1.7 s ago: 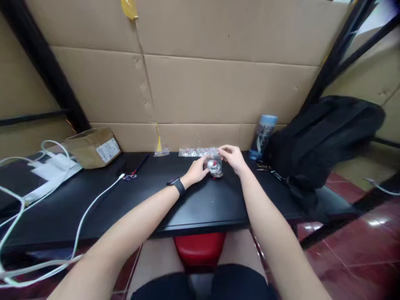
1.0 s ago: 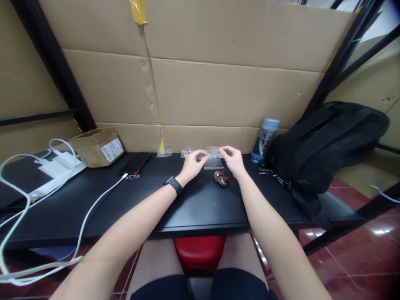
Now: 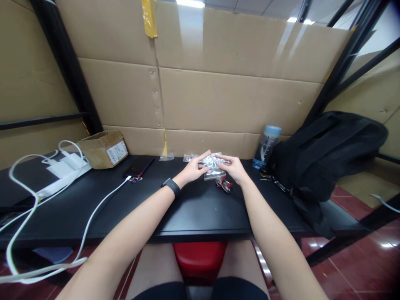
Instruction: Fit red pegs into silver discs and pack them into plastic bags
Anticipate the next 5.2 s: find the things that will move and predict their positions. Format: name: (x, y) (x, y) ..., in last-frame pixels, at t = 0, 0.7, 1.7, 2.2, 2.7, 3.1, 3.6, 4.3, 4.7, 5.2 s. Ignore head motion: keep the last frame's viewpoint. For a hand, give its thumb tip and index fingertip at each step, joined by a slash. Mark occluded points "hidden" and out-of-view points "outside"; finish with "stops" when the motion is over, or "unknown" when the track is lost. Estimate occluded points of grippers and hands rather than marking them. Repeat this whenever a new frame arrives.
clear plastic bag: (212, 165) (189, 145) (168, 154) stops
clear plastic bag: hidden hidden hidden (219, 158) (220, 167) (219, 172) (216, 171) (215, 166) (215, 170) (215, 166)
clear plastic bag: hidden (221, 158) (230, 159) (227, 158) (228, 158) (230, 159) (230, 159) hidden hidden hidden
left hand: (211, 169)/(211, 152) (186, 153)/(191, 153) (182, 163)/(186, 158) (191, 166)/(196, 161) (203, 162)/(205, 157) (209, 175)/(213, 164) (210, 178)/(213, 163) (209, 179)/(213, 177) stops
right hand: (217, 165)/(215, 156) (216, 161)/(218, 151) (231, 164)/(227, 157) (226, 163)/(222, 160) (222, 154)/(221, 155) (223, 168)/(223, 169) (216, 176)/(218, 171) (216, 161)/(216, 156) (216, 168)/(216, 165) (217, 162)/(217, 165)

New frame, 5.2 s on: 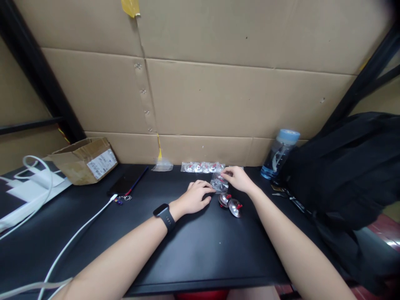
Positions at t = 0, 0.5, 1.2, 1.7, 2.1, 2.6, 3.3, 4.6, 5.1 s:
clear plastic bag: (219, 182) (220, 171) (211, 171) (167, 159) (165, 164) (166, 162) (163, 166) stops
clear plastic bag: hidden hidden hidden (235, 169) (234, 170) (235, 169) (213, 178) (210, 168) (212, 168)
silver disc with red peg: hidden hidden hidden (236, 169) (234, 171) (236, 170) (213, 180) (216, 195) (216, 195)
left hand: (210, 198)/(217, 193) (208, 192)/(215, 188) (208, 183)/(211, 184) (168, 166)/(169, 167) (167, 171)/(168, 168) (168, 172)/(171, 169) (209, 179)/(209, 179) (204, 178)/(208, 170) (209, 188)/(210, 171)
right hand: (221, 174)/(221, 178) (225, 163)/(224, 166) (213, 181)/(214, 166) (232, 169)/(230, 166) (234, 177)/(230, 169) (236, 170)/(237, 169) (215, 179)/(218, 176) (218, 172)/(219, 163) (217, 170)/(224, 164)

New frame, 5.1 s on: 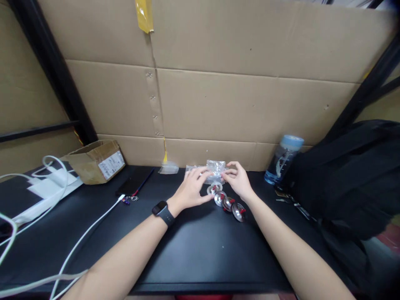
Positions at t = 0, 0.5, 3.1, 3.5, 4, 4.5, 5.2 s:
clear plastic bag: (216, 171) (175, 163) hidden hidden hidden hidden (170, 168)
clear plastic bag: hidden (220, 171) hidden hidden (231, 174) (229, 177) (217, 185)
silver disc with red peg: hidden (220, 171) hidden hidden (230, 178) (229, 184) (228, 192)
left hand: (213, 191)/(214, 174) (176, 171)/(179, 172) unknown
right hand: (221, 174)/(228, 167) (220, 180)/(218, 174) (234, 173)/(230, 173) (238, 166)/(234, 162) (239, 164)/(234, 160) (239, 161)/(237, 157) (219, 176)/(220, 166)

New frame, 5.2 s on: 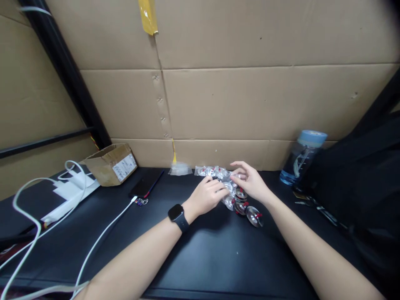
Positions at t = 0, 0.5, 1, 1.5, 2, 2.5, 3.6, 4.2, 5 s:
clear plastic bag: (229, 187) (183, 168) (180, 166) (179, 171) (179, 171) (179, 171) hidden hidden hidden
clear plastic bag: hidden (239, 175) (242, 174) (238, 175) (238, 181) (235, 176) (180, 166) stops
clear plastic bag: hidden (220, 171) (220, 171) (220, 171) (220, 171) (220, 171) (220, 171) (242, 175) (235, 176)
silver disc with red peg: hidden (239, 175) (242, 174) (240, 177) (239, 192) stops
left hand: (225, 191)/(228, 192) (183, 174)/(186, 171) (186, 177)/(185, 171) (211, 176)/(215, 170) (229, 202)/(234, 200) (228, 196)/(234, 188) (185, 176)/(183, 175) (185, 175)/(185, 172) (214, 189)/(217, 181)
right hand: (231, 177)/(231, 166) (243, 176)/(241, 171) (245, 176)/(241, 173) (238, 171)/(239, 171) (236, 170)/(233, 173) (237, 166)/(235, 163) (226, 178)/(221, 179) (247, 182)/(241, 174) (239, 170)/(239, 176)

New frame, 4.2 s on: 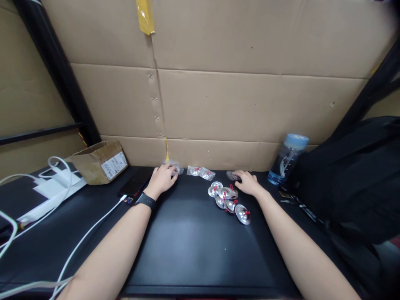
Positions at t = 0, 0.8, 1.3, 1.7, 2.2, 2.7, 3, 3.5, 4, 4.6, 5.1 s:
clear plastic bag: (233, 175) (225, 175) (227, 174) (227, 175) (230, 171) (220, 179) (194, 164) (174, 168) (174, 165) (177, 168) (172, 168)
clear plastic bag: (207, 174) (207, 174) (207, 174) (207, 174) (207, 174) (207, 174) (207, 174) (207, 174) (208, 174) (239, 175) (237, 176)
silver disc with red peg: (233, 176) (225, 177) (227, 175) (225, 184) (202, 187) stops
silver disc with red peg: (207, 174) (207, 174) (207, 174) (207, 174) (207, 174) (207, 174) (207, 174) (207, 174) (207, 174) (237, 174) (232, 173)
left hand: (177, 174)/(177, 172) (205, 188)/(209, 180) (202, 188)/(208, 184) (201, 186)/(206, 184) (201, 186)/(206, 183) (215, 192)/(219, 186) (196, 176)/(197, 177) (174, 176)/(176, 172) (178, 174)/(177, 171) (177, 169)/(177, 170) (192, 184)/(198, 178)
right hand: (237, 182)/(232, 174) (229, 170)/(229, 175) (231, 166)/(230, 173) (233, 165)/(231, 170) (236, 161)/(233, 168) (222, 171)/(221, 177) (222, 171)/(220, 171) (222, 175)/(220, 176) (212, 181)/(207, 180) (240, 180)/(238, 176) (237, 166)/(233, 169)

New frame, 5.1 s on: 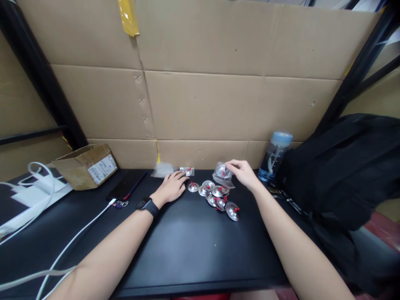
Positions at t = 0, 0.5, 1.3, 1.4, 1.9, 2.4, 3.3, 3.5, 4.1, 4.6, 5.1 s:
clear plastic bag: (223, 174) (220, 179) (218, 175) (221, 168) (210, 176) (178, 166) (167, 167) (167, 167) (166, 170) (160, 169) (160, 169)
clear plastic bag: (187, 171) (187, 171) (187, 171) (187, 171) (187, 171) (187, 171) (187, 171) (187, 171) (193, 170) (217, 179) (215, 175)
silver disc with red peg: (223, 172) (220, 174) (210, 192) (210, 192) (210, 192) (210, 192) (210, 192) (210, 192) hidden hidden hidden
silver disc with red peg: (188, 171) (188, 171) (188, 171) (188, 171) (188, 171) (188, 171) (188, 171) (188, 171) (195, 171) (218, 184) (215, 184)
left hand: (184, 184)/(190, 178) (185, 185)/(190, 178) (184, 184)/(190, 176) (183, 183)/(191, 172) (207, 189)/(213, 187) (177, 177)/(178, 178) (166, 178)/(169, 177) (166, 178)/(168, 176) (166, 171)/(169, 170) (182, 175)/(186, 172) (195, 185)/(200, 172)
right hand: (226, 165)/(223, 168) (223, 167)/(220, 171) (227, 159)/(223, 162) (227, 159)/(223, 161) (213, 169)/(211, 166) (220, 166)/(218, 166) (215, 176)/(211, 176) (205, 174)/(200, 170) (197, 165)/(196, 163) (220, 169)/(221, 173) (224, 163)/(223, 166)

